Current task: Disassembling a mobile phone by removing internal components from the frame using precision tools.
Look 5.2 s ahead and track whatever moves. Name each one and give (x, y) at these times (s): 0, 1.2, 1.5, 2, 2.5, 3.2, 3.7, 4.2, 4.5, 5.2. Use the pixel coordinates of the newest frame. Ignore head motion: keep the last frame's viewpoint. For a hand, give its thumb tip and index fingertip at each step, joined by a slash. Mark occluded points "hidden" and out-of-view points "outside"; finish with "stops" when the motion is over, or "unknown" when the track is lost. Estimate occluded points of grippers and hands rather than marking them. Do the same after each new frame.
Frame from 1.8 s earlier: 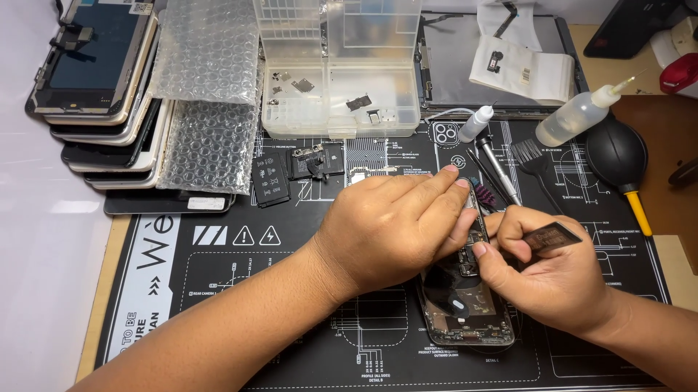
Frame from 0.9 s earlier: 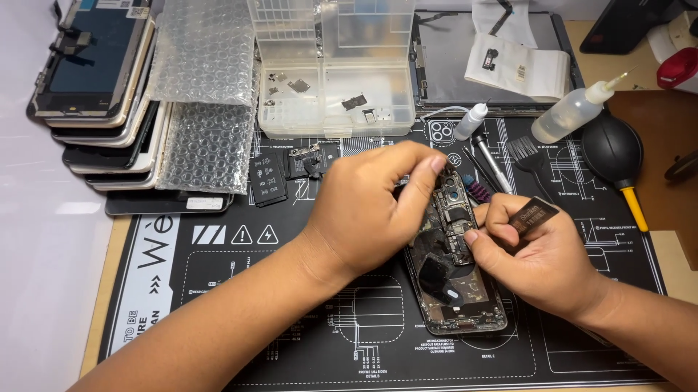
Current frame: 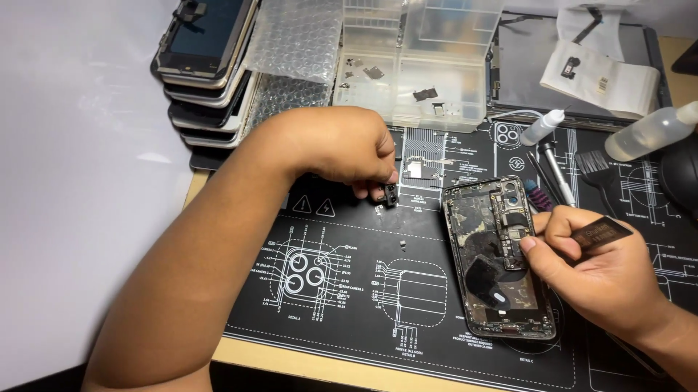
opened phone frame: (498, 259) (509, 245) (507, 244) (508, 246) (531, 277) (507, 287) (493, 292) (480, 294) stops
flat black pry tool: (597, 233) (630, 234) (626, 235) (619, 233) (594, 223) (560, 256) (542, 290) (522, 272) (514, 273) (504, 264)
left hand: (392, 177)/(381, 193) (520, 189)/(519, 180) (520, 190)/(523, 184) (523, 187)/(524, 186) (504, 225)/(526, 200) (472, 260)/(480, 234) (462, 257)/(453, 248) (467, 243)/(454, 242) stops
right hand: (530, 242)/(580, 264) (545, 233)/(602, 262) (543, 235)/(596, 264) (538, 236)/(592, 261) (534, 242)/(582, 254) (504, 259)/(561, 266) (500, 261)/(528, 274) (488, 277)/(473, 281) (482, 277)/(470, 282) (474, 277)/(475, 286)

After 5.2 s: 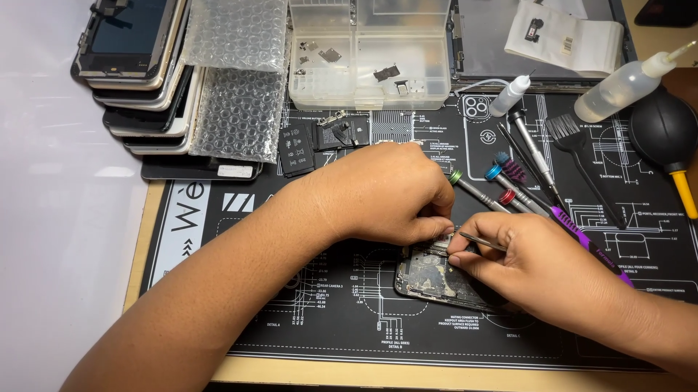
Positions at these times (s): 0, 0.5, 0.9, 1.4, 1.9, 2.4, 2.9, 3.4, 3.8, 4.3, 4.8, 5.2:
opened phone frame: (458, 277) (457, 276) (459, 276) (457, 277) (455, 277) (456, 275) (452, 274) (442, 269) (408, 281) (408, 281) (471, 274) (478, 273)
flat black pry tool: (483, 242) (479, 248) (493, 239) (482, 247) (472, 254) (488, 239) (475, 258) (481, 272) (400, 258) (448, 209) (515, 224) (531, 224)
left hand: (443, 225)/(428, 225) (443, 227)/(429, 225) (443, 230)/(432, 228) (444, 228)/(429, 228) (442, 227)/(430, 227) (429, 251)/(435, 226) (418, 244)/(439, 223) (395, 183)/(410, 191) (375, 186)/(387, 195) (377, 200)/(393, 203) (415, 251)/(428, 234) (425, 265)/(438, 226)
right hand: (455, 259)/(457, 268) (454, 262)/(456, 266) (465, 261)/(465, 266) (457, 262)/(454, 264) (454, 263)/(460, 267) (460, 260)/(464, 266) (457, 270)/(457, 269) (447, 270)/(451, 264) (408, 268)/(404, 256) (442, 225)/(450, 225) (529, 247)/(557, 249) (549, 257)/(566, 245)

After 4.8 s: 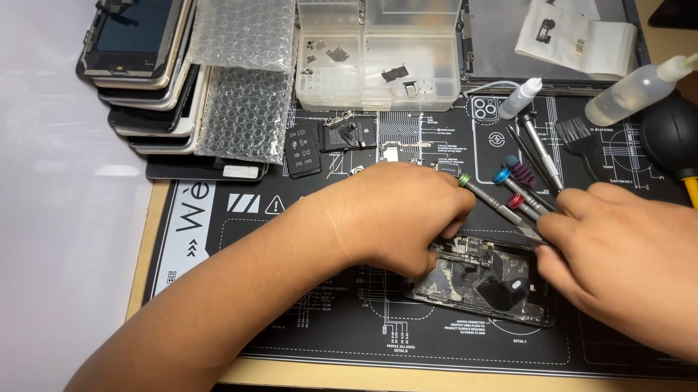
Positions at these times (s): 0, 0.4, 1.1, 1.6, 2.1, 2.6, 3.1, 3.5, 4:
flat black pry tool: (531, 233) (546, 231) (571, 237) (571, 237) (571, 237) (571, 237) (571, 237) (571, 237) hidden
purple and black toothbrush: (526, 176) (526, 176) (537, 168) (586, 209) stops
left hand: (424, 255)/(437, 238) (432, 269)/(446, 228) (427, 256)/(424, 238) (424, 250)/(425, 237) (414, 245)/(420, 238) (394, 242)/(391, 251) (407, 228)/(415, 239) (416, 220)/(432, 224) (439, 246)/(444, 231)
right hand: (538, 251)/(566, 254) (558, 262)/(575, 249) (578, 256)/(588, 233) (509, 284)/(537, 270) (490, 270)/(513, 261) (479, 325)/(490, 248) (459, 319)/(524, 283) (462, 319)/(522, 282) (492, 324)/(486, 248)

